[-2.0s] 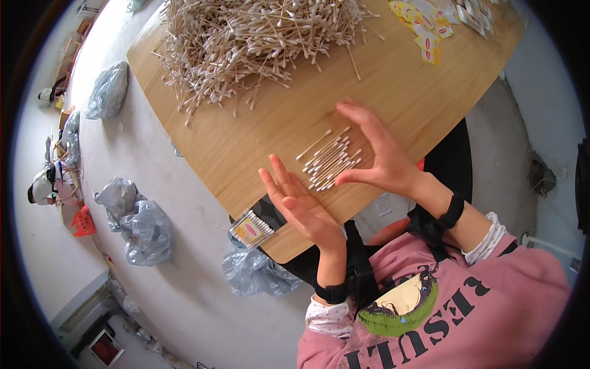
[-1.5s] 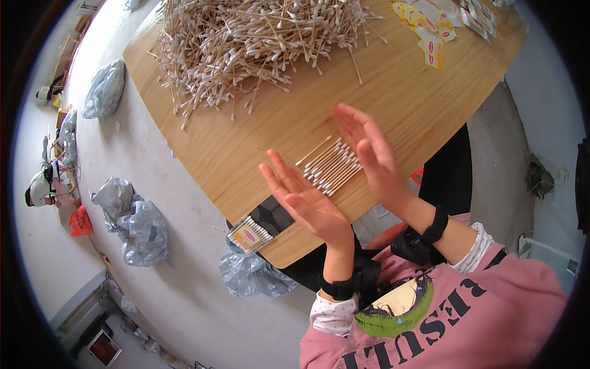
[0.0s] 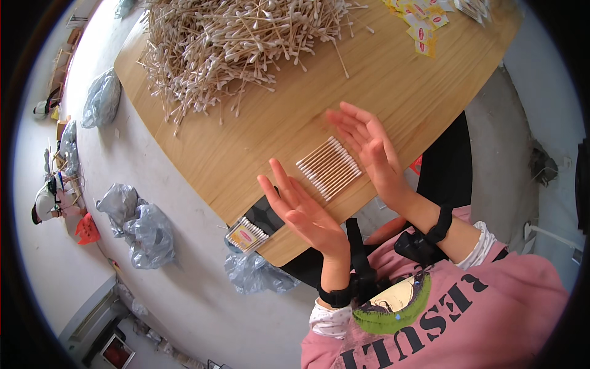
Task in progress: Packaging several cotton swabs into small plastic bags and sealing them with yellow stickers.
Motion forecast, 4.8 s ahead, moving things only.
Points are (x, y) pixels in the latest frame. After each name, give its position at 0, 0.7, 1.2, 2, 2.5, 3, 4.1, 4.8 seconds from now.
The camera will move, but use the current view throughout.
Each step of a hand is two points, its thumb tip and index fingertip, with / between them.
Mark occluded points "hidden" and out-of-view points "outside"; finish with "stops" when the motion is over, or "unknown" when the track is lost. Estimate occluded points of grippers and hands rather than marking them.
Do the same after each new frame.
row of cotton swabs: (328, 168) (324, 168) (330, 161) (321, 163) (316, 165) (314, 162) (321, 171) (322, 174)
left hand: (280, 213)/(261, 173) (292, 200)/(264, 160) (371, 172)/(312, 148) unknown
right hand: (379, 142)/(342, 105) (371, 132)/(332, 105) (420, 158)/(398, 120) (423, 336)/(415, 348) (315, 77)/(301, 92) (419, 199)/(409, 200) (315, 144)/(312, 143) (360, 134)/(325, 110)

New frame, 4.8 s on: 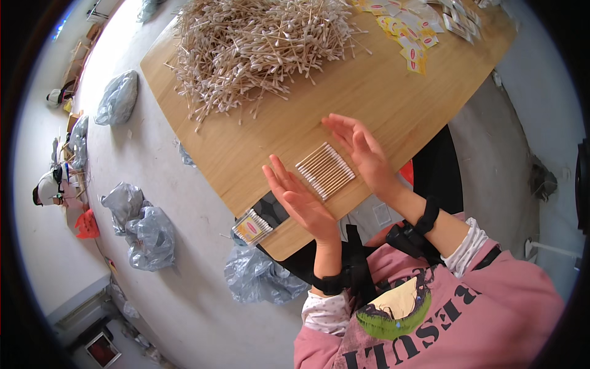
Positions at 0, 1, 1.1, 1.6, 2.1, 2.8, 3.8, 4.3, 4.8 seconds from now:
row of cotton swabs: (325, 171) (323, 167) (321, 169) (324, 170) (321, 167) (326, 167) (327, 165) (326, 159) (315, 162)
right hand: (358, 133)/(331, 118) (346, 131)/(318, 119) (342, 137)/(314, 124) (345, 144)/(318, 126) (336, 145)/(315, 131) (341, 142)/(320, 132) (342, 140)/(320, 132) (349, 133)/(325, 128) (335, 127)/(315, 125)

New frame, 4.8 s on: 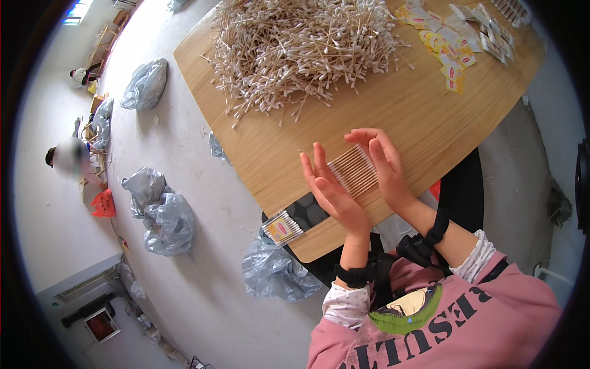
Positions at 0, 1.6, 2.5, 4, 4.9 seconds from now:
row of cotton swabs: (353, 172) (353, 186) (353, 186) (360, 169) (361, 169)
left hand: (312, 182)/(303, 154) (348, 240)/(326, 226) (333, 241)/(317, 229) (396, 187)/(344, 154) (397, 187)/(344, 154)

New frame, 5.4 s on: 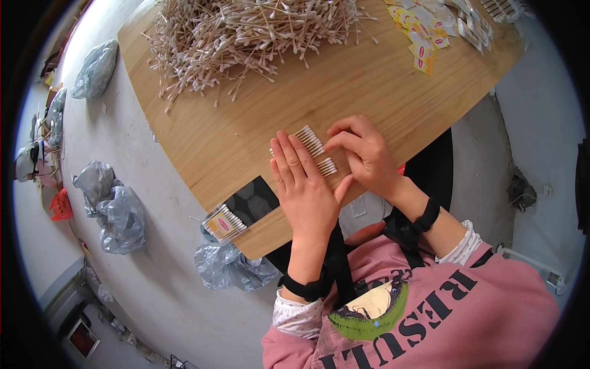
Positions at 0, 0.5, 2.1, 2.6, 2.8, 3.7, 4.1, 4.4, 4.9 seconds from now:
row of cotton swabs: (310, 154) (310, 154) (314, 164) (317, 164) (314, 173) (300, 184) (296, 183) (300, 188) (280, 190)
small bunch of cotton swabs: hidden hidden (300, 137) (295, 136) (304, 105) (309, 100) stops
single cotton swab: hidden hidden hidden (281, 130) (267, 114) stops
right hand: (345, 150)/(335, 147) (337, 140)/(331, 142) (328, 139)/(321, 136) (312, 129)/(313, 126) (328, 102)/(327, 93) (286, 156)/(282, 118) (290, 160)/(277, 122) (289, 159)/(275, 122) (278, 161)/(254, 130)

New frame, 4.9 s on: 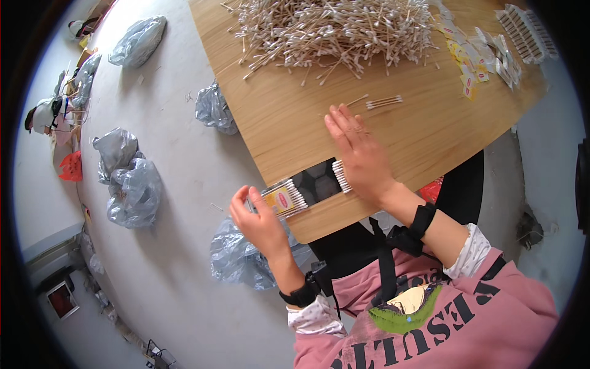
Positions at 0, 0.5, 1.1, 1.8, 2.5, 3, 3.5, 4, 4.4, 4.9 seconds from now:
row of cotton swabs: (345, 175) (300, 190) (292, 193) (282, 198) (279, 202) stops
small bunch of cotton swabs: (384, 102) (384, 102) (384, 102) (384, 102) (384, 102) (388, 121) (395, 129) (397, 143) (395, 148) (395, 150)
single cotton swab: (355, 101) (355, 101) (355, 101) (355, 101) (355, 101) (362, 120) hidden hidden hidden hidden
loose handful of cotton swabs: hidden hidden hidden hidden hidden hidden (419, 58) (415, 93) (390, 89) (374, 100)
left hand: (245, 192)/(243, 188) (255, 174)/(275, 178) (257, 171)/(270, 182) (250, 184)/(267, 198) (237, 195)/(230, 192) (348, 133)/(350, 119) (388, 147)/(385, 131) (384, 155)/(384, 148) (383, 160)/(383, 152) (384, 162)/(385, 154)
right hand: (343, 150)/(329, 116) (301, 162)/(287, 130) (270, 178)/(256, 150) (294, 179)/(285, 145) (326, 143)/(322, 112) (394, 129)/(387, 115) (406, 69)/(425, 51) (419, 107)/(424, 91) (397, 106)/(414, 80) (381, 111)/(384, 94)

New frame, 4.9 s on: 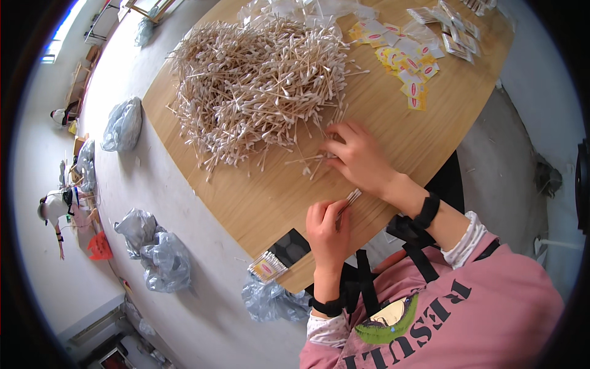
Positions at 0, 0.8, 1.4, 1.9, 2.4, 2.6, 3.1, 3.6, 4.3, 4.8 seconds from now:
small bunch of cotton swabs: (348, 201) (339, 185) (345, 176) (330, 204) (348, 197) (347, 197) (336, 203) (345, 195) (327, 171) (328, 172)
loose handful of cotton swabs: (319, 157) (338, 144) (348, 139) (346, 137) (354, 132) (353, 133) (341, 190) (350, 189) (327, 167) (328, 167)
left hand: (347, 209)/(344, 203) (344, 195)/(327, 173) (345, 193)/(340, 174) (330, 218)/(329, 205) (342, 210)/(342, 200) (342, 209)/(342, 201) (345, 209)/(339, 202) (381, 205)/(332, 186) (359, 180)/(305, 159) (364, 192)/(313, 165)
right hand: (330, 163)/(326, 148) (352, 177)/(337, 166) (369, 165)/(354, 156) (366, 155)/(360, 149) (353, 155)/(357, 118) (354, 147)/(360, 119) (343, 186)/(338, 179) (381, 165)/(375, 155) (376, 163)/(373, 157) (375, 162)/(372, 158)

